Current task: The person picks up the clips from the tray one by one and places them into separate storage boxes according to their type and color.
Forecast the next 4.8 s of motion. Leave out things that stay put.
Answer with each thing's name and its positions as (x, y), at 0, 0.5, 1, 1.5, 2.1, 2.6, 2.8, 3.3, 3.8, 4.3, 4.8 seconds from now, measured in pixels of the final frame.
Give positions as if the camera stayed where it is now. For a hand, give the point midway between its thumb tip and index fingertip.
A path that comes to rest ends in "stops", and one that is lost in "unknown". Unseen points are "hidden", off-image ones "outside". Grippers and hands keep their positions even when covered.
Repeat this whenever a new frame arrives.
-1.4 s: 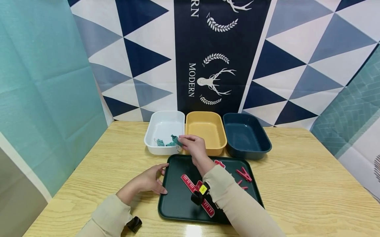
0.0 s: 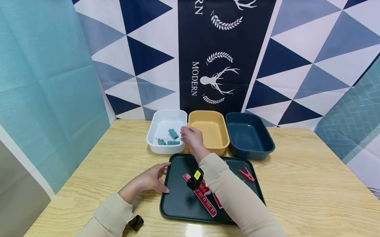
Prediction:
wide red piano-pattern clip: (201, 194) (201, 194) (201, 194) (201, 194) (201, 194) (201, 194) (201, 194) (201, 194) (199, 195) (197, 191) (197, 183)
right hand: (188, 127) (194, 128) (196, 133) (193, 140) (194, 154) (194, 167) (195, 172) (202, 193) (207, 207) (204, 202) (204, 194)

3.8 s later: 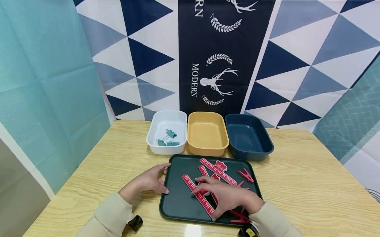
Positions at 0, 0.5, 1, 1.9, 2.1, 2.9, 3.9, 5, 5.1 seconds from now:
wide red piano-pattern clip: (200, 195) (197, 191) (197, 182) (201, 163) (203, 157) (202, 140) (206, 128) (203, 133) (203, 133)
right hand: (207, 206) (204, 202) (204, 193) (205, 171) (206, 165) (204, 147) (205, 132) (214, 121) (215, 121)

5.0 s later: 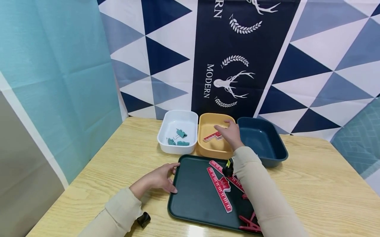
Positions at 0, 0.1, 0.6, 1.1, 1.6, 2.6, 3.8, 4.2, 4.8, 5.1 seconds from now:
right hand: (226, 123) (228, 123) (229, 125) (227, 129) (225, 136) (221, 161) (226, 191) (227, 198) stops

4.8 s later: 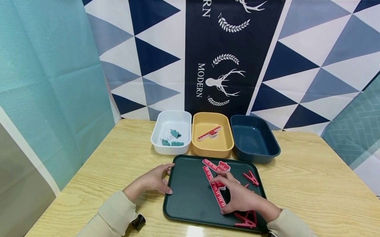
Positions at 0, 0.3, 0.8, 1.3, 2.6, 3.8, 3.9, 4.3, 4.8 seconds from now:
wide red piano-pattern clip: (216, 186) (215, 185) (214, 183) (215, 176) (217, 144) (211, 132) (212, 132) (212, 132) (201, 137)
right hand: (220, 197) (219, 197) (220, 196) (221, 190) (219, 153) (216, 136) (216, 136) (217, 133) (221, 126)

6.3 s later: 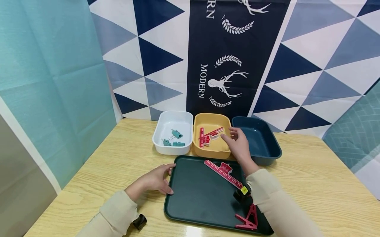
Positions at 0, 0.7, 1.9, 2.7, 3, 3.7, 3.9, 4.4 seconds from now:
wide red piano-pattern clip: (224, 172) (224, 172) (224, 172) (226, 175) (225, 176) (223, 171) (222, 168) (222, 156)
right hand: (232, 131) (234, 138) (234, 160) (233, 167) (233, 165) (230, 162) (230, 159) (233, 147)

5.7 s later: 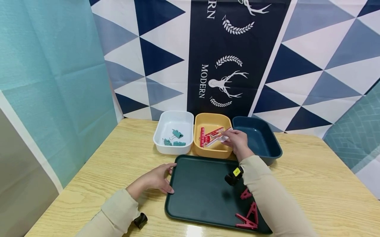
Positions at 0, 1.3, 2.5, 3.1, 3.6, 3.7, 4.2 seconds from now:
right hand: (230, 132) (241, 128) (244, 138) (249, 147) (254, 154) (256, 156) (259, 166)

